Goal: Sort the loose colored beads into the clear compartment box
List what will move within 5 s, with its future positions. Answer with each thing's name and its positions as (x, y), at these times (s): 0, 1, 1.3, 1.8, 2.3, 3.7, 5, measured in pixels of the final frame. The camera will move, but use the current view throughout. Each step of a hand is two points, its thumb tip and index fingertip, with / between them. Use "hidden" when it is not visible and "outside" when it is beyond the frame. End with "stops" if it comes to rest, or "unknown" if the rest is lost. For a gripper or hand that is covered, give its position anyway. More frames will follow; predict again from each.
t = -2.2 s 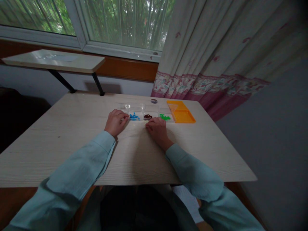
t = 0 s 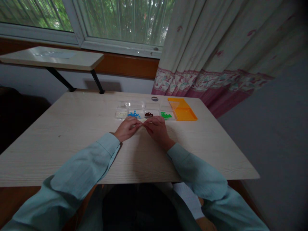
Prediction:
thin clear beading string: (143, 124) (146, 123) (148, 125) (149, 124) (147, 123) (143, 127) (150, 122)
left hand: (141, 125)/(142, 125) (133, 118)/(134, 119) (123, 112)/(124, 113) (121, 113)/(122, 113) (120, 112)/(122, 111) (141, 128)/(141, 128) (132, 119)/(132, 117)
right hand: (145, 126)/(143, 125) (149, 125)/(147, 124) (150, 124)/(150, 124) (151, 123)/(151, 124) (150, 122)/(150, 123) (143, 128)/(144, 126) (152, 123)/(151, 124)

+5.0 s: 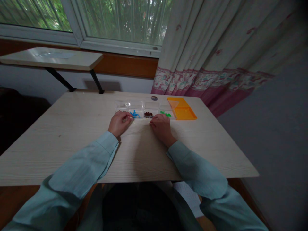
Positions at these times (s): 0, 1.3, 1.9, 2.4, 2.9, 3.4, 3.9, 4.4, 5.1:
thin clear beading string: (150, 122) (147, 123) (143, 124) (143, 124) (143, 122) (142, 126) (143, 124) (146, 124) (143, 123)
left hand: (132, 118)/(132, 117) (121, 111)/(123, 110) (140, 124)/(143, 124) (141, 125)/(142, 126) (138, 122)/(139, 122) (126, 113)/(127, 114) (125, 113)/(127, 114) (121, 111)/(121, 111) (138, 123)/(141, 121)
right hand: (152, 123)/(151, 124) (149, 124)/(149, 126) (145, 125)/(145, 125) (144, 125)/(143, 125) (146, 124)/(144, 123) (143, 127)/(143, 119) (146, 126)/(144, 124) (148, 125)/(148, 126) (144, 124)/(144, 124)

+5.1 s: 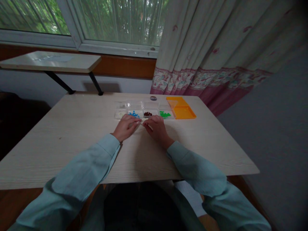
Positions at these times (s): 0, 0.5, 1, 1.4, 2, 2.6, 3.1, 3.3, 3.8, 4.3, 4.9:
thin clear beading string: (142, 123) (143, 124) (141, 124) (141, 123) (136, 126) (141, 128) (142, 125) (143, 124) (144, 123) (143, 121) (153, 119)
left hand: (138, 123)/(141, 121) (141, 125)/(143, 127) (139, 124)/(141, 123) (136, 121)/(137, 121) (122, 113)/(122, 114) (121, 113)/(121, 113) (120, 112)/(120, 113) (121, 112)/(122, 113) (142, 127)/(144, 124) (141, 125)/(141, 124) (122, 112)/(122, 112)
right hand: (144, 125)/(144, 124) (145, 124)/(143, 123) (144, 127)/(139, 123) (144, 126)/(141, 119) (139, 129)/(136, 126) (144, 128)/(142, 128) (144, 125)/(144, 126) (144, 123)/(145, 124) (145, 122)/(144, 123) (144, 121)/(143, 124) (156, 119)/(155, 120)

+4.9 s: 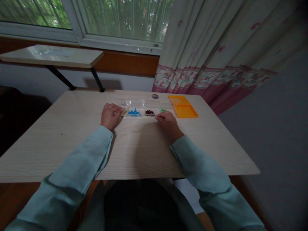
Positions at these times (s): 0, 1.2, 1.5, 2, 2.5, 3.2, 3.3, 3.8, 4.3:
thin clear beading string: (154, 117) (151, 118) (145, 121) (144, 123) (144, 122) (149, 121) stops
left hand: (123, 110)/(123, 110) (120, 108)/(119, 111) (139, 121)/(139, 119) (144, 127)/(141, 125) (143, 125)/(140, 125) (124, 111)/(123, 113) (124, 111)/(124, 113) (125, 112)/(124, 113) (118, 108)/(120, 107)
right hand: (157, 117)/(157, 119) (154, 118)/(154, 120) (146, 120)/(148, 123) (143, 123)/(144, 127) (146, 122)/(145, 126) (152, 122)/(150, 117) (152, 122)/(149, 118) (152, 121)/(151, 122) (152, 122)/(151, 123)

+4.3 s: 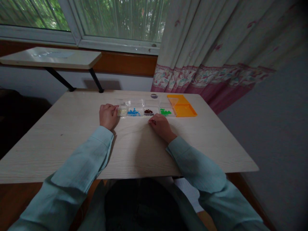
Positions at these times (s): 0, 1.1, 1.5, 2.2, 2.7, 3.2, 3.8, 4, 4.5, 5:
thin clear beading string: (148, 121) (143, 121) (147, 119) (145, 122) (141, 124) (143, 124) (144, 120) stops
left hand: (117, 108)/(119, 107) (141, 125)/(142, 122) (135, 119)/(135, 118) (121, 110)/(119, 112) (120, 109)/(119, 111) (118, 109)/(120, 107) (140, 123)/(141, 119) (144, 126)/(142, 123) (139, 122)/(139, 122) (128, 114)/(130, 112)
right hand: (151, 121)/(150, 123) (143, 122)/(142, 124) (150, 120)/(147, 117) (147, 123)/(146, 119) (144, 124)/(141, 125) (146, 124)/(145, 125) (144, 120)/(145, 121) (142, 122)/(144, 124) (146, 121)/(144, 121) (146, 122)/(144, 117)

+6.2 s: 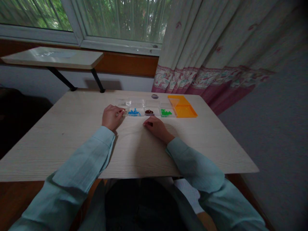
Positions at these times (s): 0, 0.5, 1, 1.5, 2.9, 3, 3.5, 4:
left hand: (124, 111)/(125, 110) (121, 109)/(118, 113) (134, 118)/(135, 117) (141, 125)/(142, 122) (120, 109)/(118, 112) (120, 109)/(118, 113) (117, 108)/(118, 108) (143, 126)/(143, 122)

